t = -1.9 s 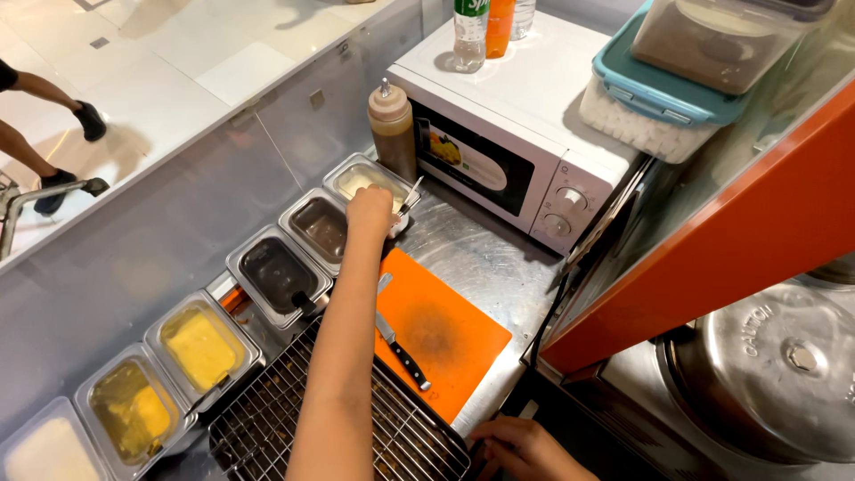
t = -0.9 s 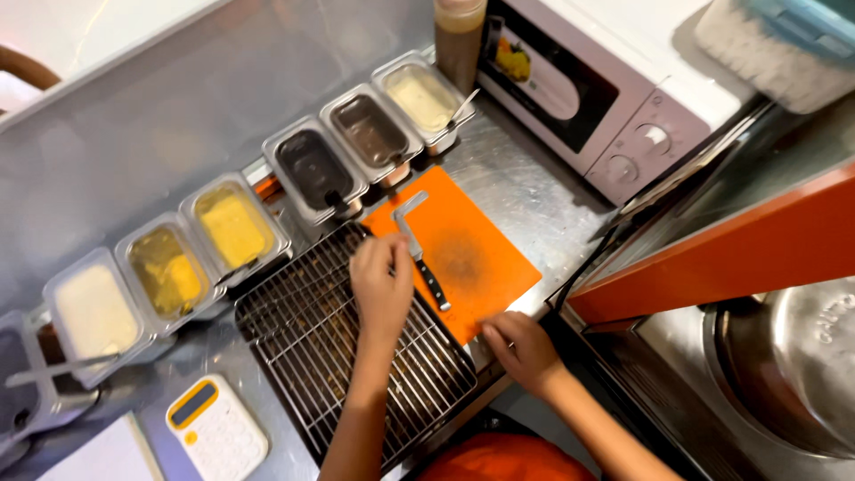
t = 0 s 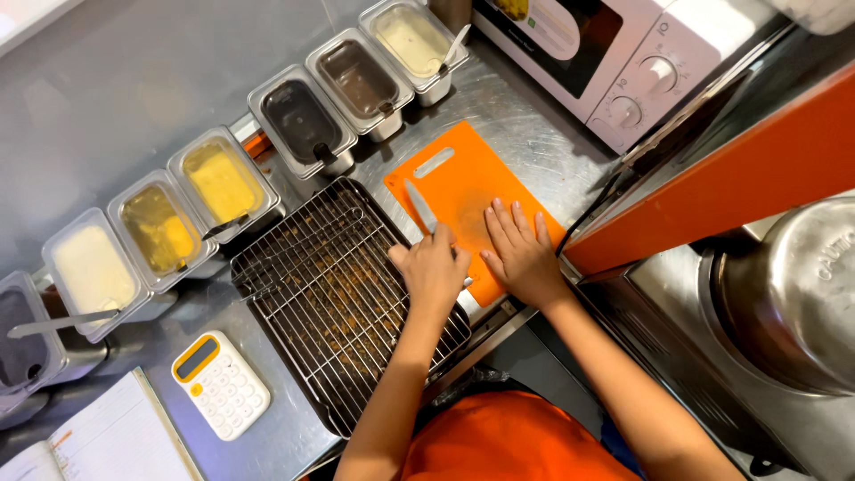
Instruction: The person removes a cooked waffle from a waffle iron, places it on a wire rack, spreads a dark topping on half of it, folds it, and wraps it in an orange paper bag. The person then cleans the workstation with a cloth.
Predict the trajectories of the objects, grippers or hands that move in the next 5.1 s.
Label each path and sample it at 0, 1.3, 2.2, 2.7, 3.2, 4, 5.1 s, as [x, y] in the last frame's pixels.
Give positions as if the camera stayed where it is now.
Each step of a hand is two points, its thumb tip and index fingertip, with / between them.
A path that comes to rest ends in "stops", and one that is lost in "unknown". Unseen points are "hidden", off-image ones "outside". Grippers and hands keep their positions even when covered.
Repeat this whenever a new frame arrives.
black-handled knife: [430, 224] hidden [382, 270] stops
black cleaning brush: hidden hidden outside [607, 378] [417, 154] [510, 295] [482, 29]
orange cutting board: [470, 207] [468, 178] stops
left hand: [459, 247]/[449, 242] [718, 414]/[725, 407] outside [607, 413]/[612, 362] [418, 168]/[423, 146] [486, 285]/[506, 264] [479, 26]/[478, 22]
right hand: [483, 253]/[490, 210] outside outside outside/[640, 441] [462, 351]/[483, 293] [466, 353]/[479, 333] [464, 299]/[483, 242]

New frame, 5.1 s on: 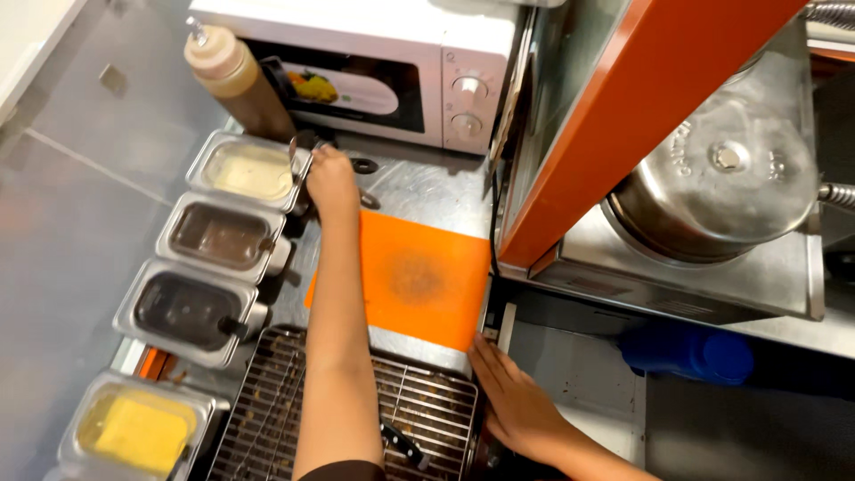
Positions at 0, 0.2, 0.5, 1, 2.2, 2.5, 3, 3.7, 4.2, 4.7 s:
black cleaning brush: [334, 156] [395, 181] [478, 179] [486, 215] [471, 270] [458, 263] [363, 298] [477, 318] [511, 343] outside
orange cutting board: [403, 277] [403, 277] [403, 277] [403, 277] [403, 277] [403, 277] [403, 277] [403, 277] [403, 277] [408, 303]
left hand: [330, 156]/[327, 153] [404, 184]/[393, 167] [472, 190]/[477, 176] [483, 234]/[506, 215] [486, 283]/[492, 267] [467, 280]/[477, 267] [396, 307]/[401, 298] [475, 360]/[484, 321] [524, 374]/[517, 344] outside/[410, 479]
right hand: [492, 411]/[473, 347] [499, 414]/[474, 350] [491, 413]/[474, 354] [506, 409]/[475, 358] [513, 429]/[481, 368] [516, 434]/[484, 373] [515, 428]/[491, 364] [620, 436]/[588, 423] [604, 439]/[582, 441] [466, 372]/[437, 347]

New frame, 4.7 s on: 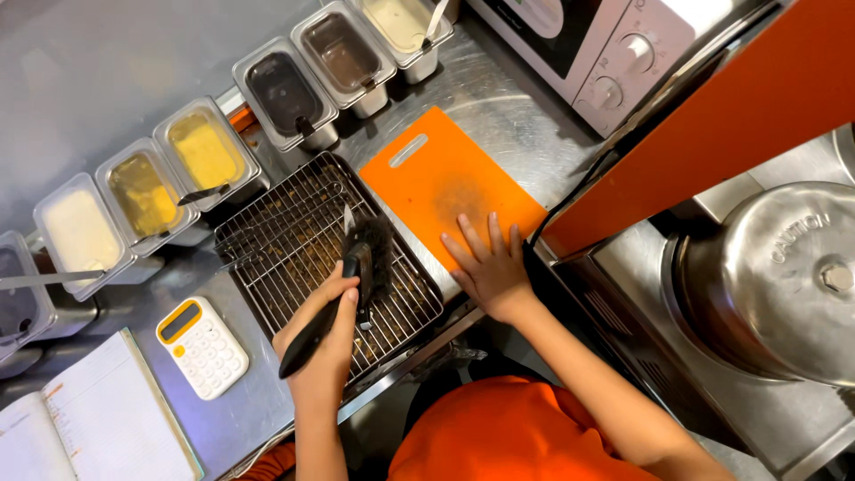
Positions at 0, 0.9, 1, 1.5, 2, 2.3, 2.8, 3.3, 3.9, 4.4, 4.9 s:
black-handled knife: [350, 230] [350, 230] [350, 230] [350, 230] [350, 230] [350, 230] [350, 230] [350, 230] [350, 230] [350, 230] [335, 273]
black cleaning brush: [345, 291] [498, 241] [522, 248] [500, 271] [285, 342] [226, 400] [245, 364] [276, 349] [276, 342] [200, 426] outside
orange cutting board: [452, 194] [466, 185] [466, 185] [466, 185] [450, 176] [446, 175] [449, 184] stops
left hand: [350, 291]/[349, 278] [487, 261]/[506, 246] [517, 255]/[527, 243] [494, 294]/[503, 269] [291, 340]/[283, 322] [229, 395]/[219, 381] [251, 358]/[250, 356] [285, 335]/[278, 327] [282, 335]/[278, 329] [209, 425]/[209, 406] outside
right hand: [454, 272]/[445, 236] [486, 317]/[487, 287] [493, 323]/[491, 286] [497, 312]/[503, 298] [446, 263]/[434, 229] [445, 263]/[432, 230] [409, 254]/[409, 246] [418, 248]/[423, 247] [422, 247]/[426, 245] [368, 268]/[383, 266] [382, 262]/[409, 256]

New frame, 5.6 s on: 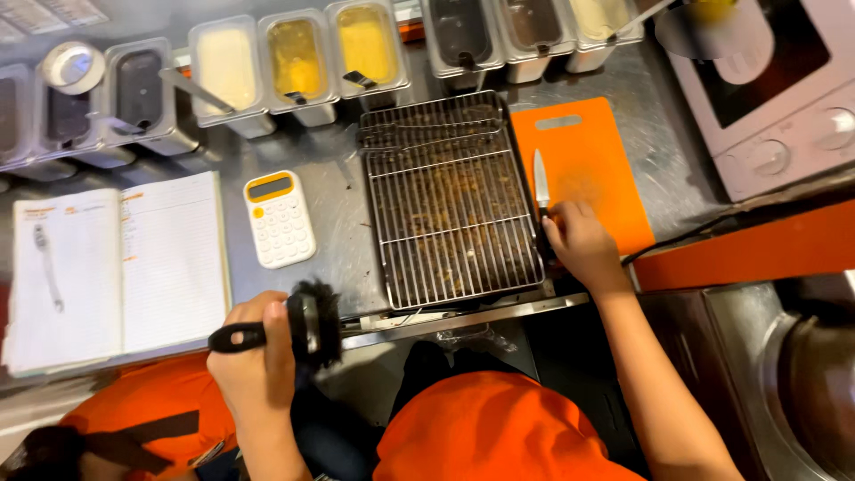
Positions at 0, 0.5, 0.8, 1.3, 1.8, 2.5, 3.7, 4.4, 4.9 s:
black cleaning brush: [283, 331] [324, 167] [331, 164] [202, 328] [173, 220] [252, 174] [86, 411] [186, 279] [273, 157]
white and yellow calculator: [279, 219] [279, 219] [279, 219] [279, 219] [288, 218] [323, 263] [315, 269] [182, 261] [182, 261]
left hand: [274, 300]/[283, 298] [350, 183]/[345, 157] [353, 167]/[339, 138] [201, 343]/[191, 319] [202, 233]/[191, 215] [265, 175]/[264, 171] [66, 399]/[100, 380] [211, 285]/[204, 269] [281, 182]/[296, 165]
right hand: [548, 221]/[558, 214] [513, 232]/[511, 214] [427, 317]/[417, 304] [329, 300]/[294, 259] [254, 256]/[236, 201] [316, 316]/[269, 255] [333, 257]/[259, 271] [234, 205]/[204, 182] [407, 289]/[408, 292]

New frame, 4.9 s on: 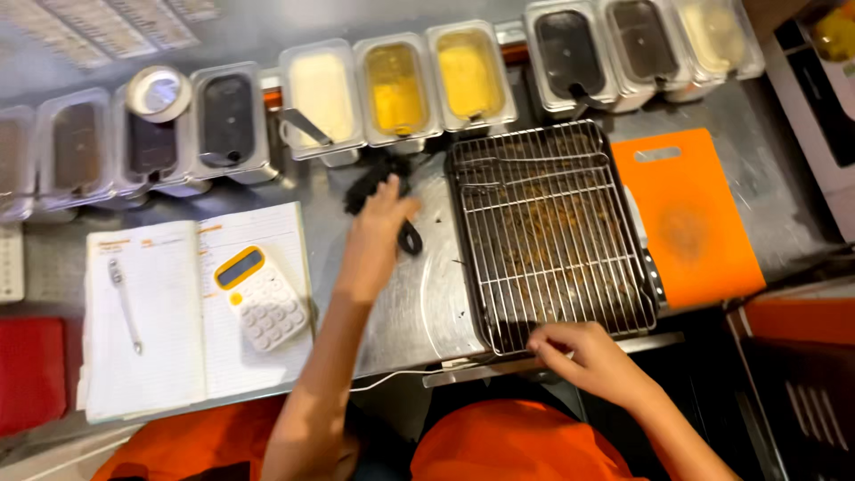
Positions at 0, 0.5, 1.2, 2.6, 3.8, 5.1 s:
black cleaning brush: [389, 198] [438, 207] [496, 413] [713, 436] outside outside
left hand: [394, 224]/[413, 206] [441, 238]/[458, 231] [502, 436]/[524, 432] [720, 435]/[727, 434] outside outside
right hand: [536, 344]/[531, 346] [526, 365]/[528, 369] [610, 464]/[591, 446] outside outside outside

